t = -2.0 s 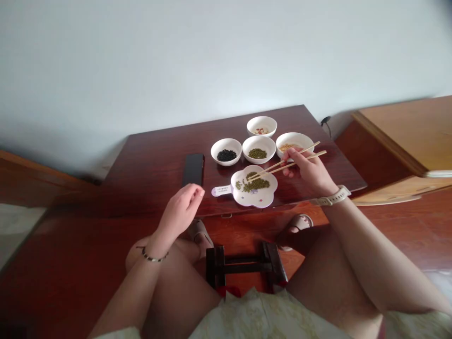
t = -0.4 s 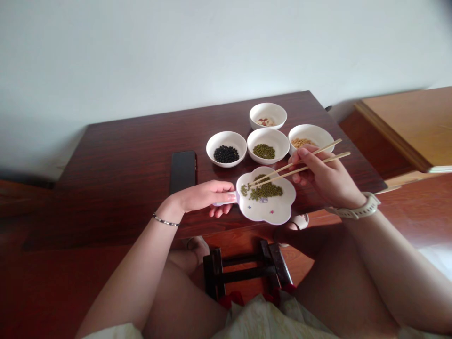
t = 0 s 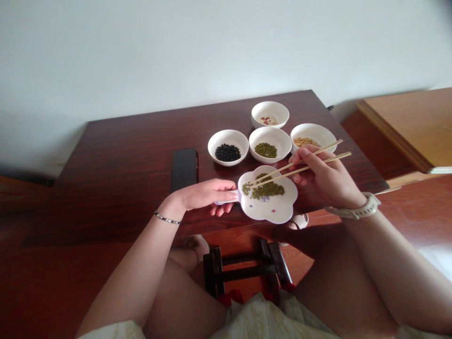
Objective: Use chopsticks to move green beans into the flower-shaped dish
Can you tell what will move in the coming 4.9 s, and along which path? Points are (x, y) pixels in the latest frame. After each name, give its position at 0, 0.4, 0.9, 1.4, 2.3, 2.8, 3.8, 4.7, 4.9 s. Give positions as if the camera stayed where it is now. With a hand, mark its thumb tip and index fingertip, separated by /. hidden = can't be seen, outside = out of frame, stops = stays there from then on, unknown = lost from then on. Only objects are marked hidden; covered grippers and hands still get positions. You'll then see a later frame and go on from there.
pair of wooden chopsticks: (298, 167) (304, 164) (327, 146) (302, 166) (335, 144) (307, 165) (305, 165) (310, 164) (309, 164)
right hand: (297, 145)/(295, 166) (301, 142)/(301, 161) (333, 126)/(332, 141) (297, 143)/(297, 164) (341, 127)/(343, 140) (303, 144)/(306, 161) (301, 144)/(302, 163) (303, 144)/(305, 163) (303, 143)/(306, 163)

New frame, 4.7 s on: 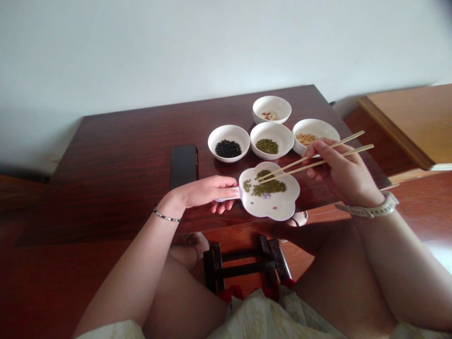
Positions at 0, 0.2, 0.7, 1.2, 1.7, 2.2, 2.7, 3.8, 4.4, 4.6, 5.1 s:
pair of wooden chopsticks: (313, 160) (312, 160) (338, 145) (326, 156) (326, 158) (330, 160) (333, 159) (328, 160) (329, 160) (327, 161) (325, 161)
right hand: (306, 139)/(308, 159) (307, 138)/(308, 160) (342, 122)/(339, 142) (318, 134)/(323, 152) (316, 140)/(319, 160) (318, 141)/(319, 164) (321, 138)/(323, 160) (316, 141)/(317, 162) (317, 141)/(318, 163) (314, 141)/(316, 163) (312, 141)/(316, 163)

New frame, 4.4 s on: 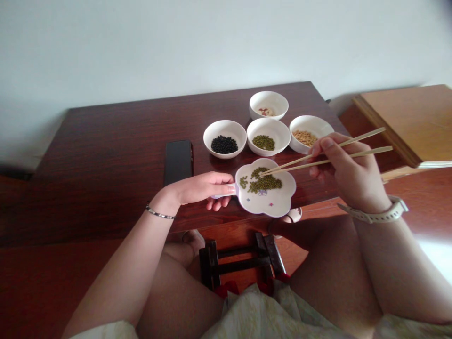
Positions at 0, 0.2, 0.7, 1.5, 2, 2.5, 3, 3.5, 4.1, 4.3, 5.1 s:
pair of wooden chopsticks: (325, 156) (323, 157) (321, 157) (320, 158) (317, 158) (319, 158) (341, 140) (326, 155) (320, 156) (319, 156) (349, 138)
right hand: (313, 137)/(314, 160) (311, 137)/(312, 159) (309, 137)/(312, 159) (309, 138)/(310, 159) (305, 139)/(308, 159) (309, 139)/(311, 159) (350, 114)/(344, 138) (318, 133)/(318, 152) (310, 136)/(309, 157) (309, 138)/(307, 159) (356, 116)/(353, 135)

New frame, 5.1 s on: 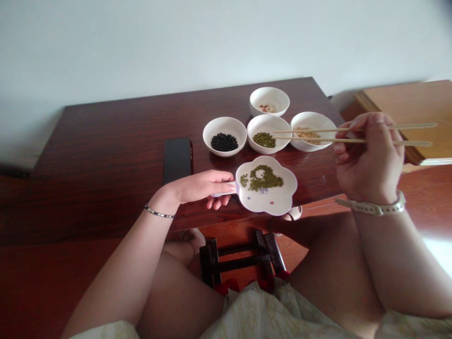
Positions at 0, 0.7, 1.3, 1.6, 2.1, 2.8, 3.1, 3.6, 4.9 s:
pair of wooden chopsticks: (352, 135) (326, 154) (328, 153) (335, 148) (328, 151) (325, 153) (327, 153) (360, 136) (338, 145)
right hand: (360, 111)/(355, 131) (316, 131)/(317, 154) (317, 131)/(319, 152) (331, 124)/(333, 144) (318, 130)/(318, 149) (315, 132)/(316, 153) (313, 134)/(317, 154) (367, 110)/(362, 135) (331, 122)/(332, 143)

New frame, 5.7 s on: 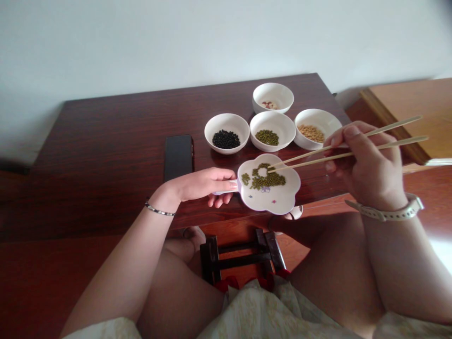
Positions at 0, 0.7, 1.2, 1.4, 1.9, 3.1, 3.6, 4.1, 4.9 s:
pair of wooden chopsticks: (345, 150) (349, 156) (349, 155) (356, 153) (366, 137) (344, 153) (340, 154) (356, 148) (334, 152)
right hand: (333, 128)/(333, 147) (330, 135)/(326, 160) (330, 135)/(327, 158) (347, 127)/(340, 150) (389, 105)/(374, 134) (327, 132)/(325, 155) (322, 133)/(323, 156) (345, 122)/(342, 146) (319, 133)/(319, 157)

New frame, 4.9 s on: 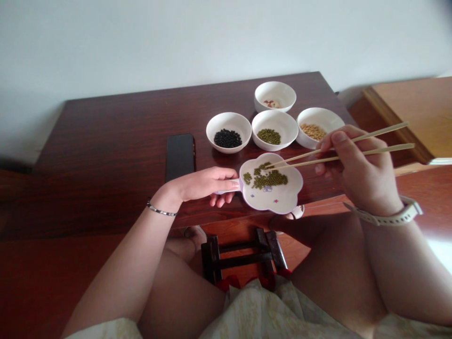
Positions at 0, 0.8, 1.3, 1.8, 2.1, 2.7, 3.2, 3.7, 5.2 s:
pair of wooden chopsticks: (337, 152) (339, 151) (355, 145) (340, 152) (341, 152) (355, 148) (348, 149) (346, 151) (339, 151)
right hand: (322, 132)/(322, 156) (323, 130)/(325, 154) (342, 121)/(342, 144) (325, 136)/(327, 154) (329, 133)/(329, 155) (340, 124)/(342, 145) (332, 127)/(335, 148) (332, 129)/(330, 151) (325, 129)/(320, 153)

